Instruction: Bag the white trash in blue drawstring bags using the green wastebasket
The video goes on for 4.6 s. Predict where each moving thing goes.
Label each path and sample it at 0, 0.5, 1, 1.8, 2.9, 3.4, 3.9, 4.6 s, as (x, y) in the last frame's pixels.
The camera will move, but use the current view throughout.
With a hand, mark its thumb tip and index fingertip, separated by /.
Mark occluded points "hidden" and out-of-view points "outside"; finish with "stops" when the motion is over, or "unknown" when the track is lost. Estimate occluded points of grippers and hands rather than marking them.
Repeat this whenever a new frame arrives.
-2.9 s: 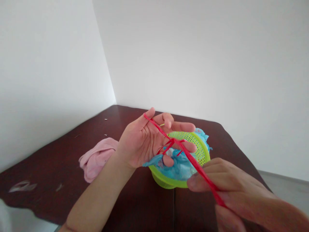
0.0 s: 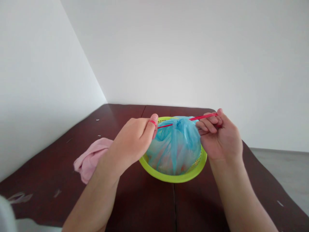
blue drawstring trash bag: (174, 147) (171, 148) (162, 158) (168, 141) (239, 73) (206, 128) (210, 135) (209, 138)
green perforated wastebasket: (173, 155) (173, 155) (173, 155) (173, 155) (173, 146) (170, 147) (172, 146) (166, 148)
left hand: (158, 115)/(152, 138) (177, 149)/(175, 139) (167, 134)/(163, 144) (163, 119)/(164, 132) (151, 135)/(153, 121) (147, 139)/(153, 123) (149, 138)/(156, 120) (139, 119)/(136, 102)
right hand: (226, 98)/(220, 123) (181, 153)/(174, 156) (168, 156)/(155, 124) (157, 146)/(154, 115) (270, 65)/(279, 61) (209, 124)/(215, 129) (202, 146)/(205, 141) (217, 150)/(230, 138)

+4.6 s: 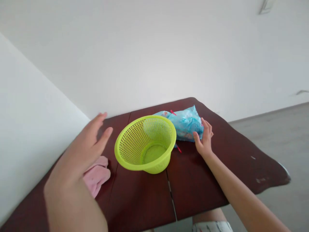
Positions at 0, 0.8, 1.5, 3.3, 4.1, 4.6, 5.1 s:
blue drawstring trash bag: (187, 124) (188, 125) (188, 126) (168, 139) stops
green perforated wastebasket: (147, 144) (147, 144) (147, 144) (150, 145) (147, 150) (158, 157) (152, 178)
pink cloth: (98, 175) (102, 166) (104, 169) (236, 138) (140, 159) (151, 180) (151, 195)
left hand: (111, 128)/(105, 113) (101, 178)/(95, 172) (106, 178)/(98, 173) (131, 167)/(128, 146) (127, 172)/(116, 155) (129, 183)/(121, 161) (112, 206)/(108, 178)
right hand: (194, 132)/(201, 119) (201, 131)/(203, 124) (203, 130)/(203, 127) (258, 152)/(240, 117) (128, 170)/(132, 159) (152, 188)/(148, 183) (146, 197)/(136, 191)

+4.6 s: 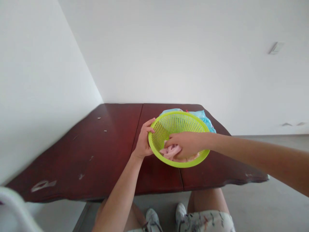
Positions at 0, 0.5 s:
green perforated wastebasket: (179, 139) (174, 152)
pink cloth: (175, 153) (178, 160)
left hand: (161, 150)/(155, 133) (153, 159)/(146, 142)

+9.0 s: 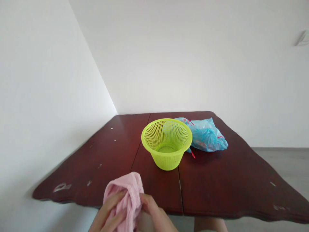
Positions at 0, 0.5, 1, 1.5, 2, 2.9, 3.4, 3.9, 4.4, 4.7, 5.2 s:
blue drawstring trash bag: (208, 136) (208, 136) (208, 136) (206, 135) (207, 139) (208, 142) (209, 146) stops
pink cloth: (125, 200) (116, 142) (123, 143) (123, 142) (122, 145) stops
left hand: (121, 221)/(124, 206) (123, 147)/(124, 139) (133, 149)/(128, 138) (129, 146)/(126, 140) (117, 153)/(115, 152) (199, 165)/(193, 160) (198, 165)/(202, 164) (202, 167)/(199, 164) (202, 165)/(201, 166) (197, 160)/(196, 161) (202, 166)/(195, 164)
right hand: outside/(127, 197) (191, 196)/(184, 194) (211, 159)/(213, 152) (207, 148)/(203, 143) (210, 158)/(208, 150) (203, 171)/(203, 174) (215, 167)/(212, 161) (207, 171)/(203, 167) (205, 166)/(209, 175) (215, 161)/(219, 170) (218, 165)/(219, 167)

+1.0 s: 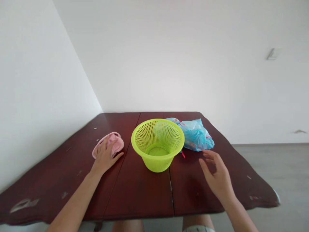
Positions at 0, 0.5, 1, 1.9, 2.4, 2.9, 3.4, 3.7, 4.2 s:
blue drawstring trash bag: (197, 135) (196, 135) (197, 140) (197, 143) (198, 146) (200, 147) stops
left hand: (121, 151)/(115, 139) (116, 149)/(113, 141) (101, 158)/(99, 157) (189, 165)/(183, 161) (188, 165)/(191, 164) (192, 167)/(189, 165) (192, 166)/(191, 166) (188, 160)/(186, 162) (192, 166)/(186, 165)
right hand: (201, 160)/(202, 153) (196, 148)/(193, 143) (199, 159)/(198, 150) (192, 170)/(192, 173) (204, 167)/(201, 161) (196, 170)/(192, 167) (195, 166)/(198, 174) (205, 161)/(207, 169) (207, 165)/(207, 166)

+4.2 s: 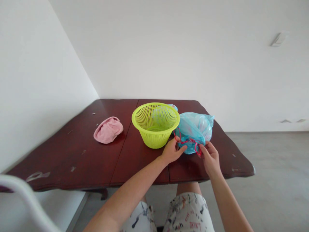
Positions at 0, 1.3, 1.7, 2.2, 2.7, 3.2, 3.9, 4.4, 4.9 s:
blue drawstring trash bag: (195, 131) (197, 135) (195, 134) (199, 137) (197, 137) (199, 137) (200, 138) (199, 137) (203, 140)
left hand: (186, 146)/(181, 145) (179, 141)/(182, 143) (177, 139)/(179, 146) (183, 146)/(179, 154) (189, 153)/(186, 156) (184, 143)/(179, 149) (182, 158)/(187, 154) (176, 145)/(176, 144) (184, 140)/(182, 142)
right hand: (200, 144)/(200, 146) (208, 151)/(216, 146) (193, 156)/(199, 146) (208, 154)/(213, 146) (196, 153)/(214, 140) (213, 157)/(215, 147) (206, 151)/(227, 140) (218, 153)/(218, 143) (202, 157)/(199, 152)

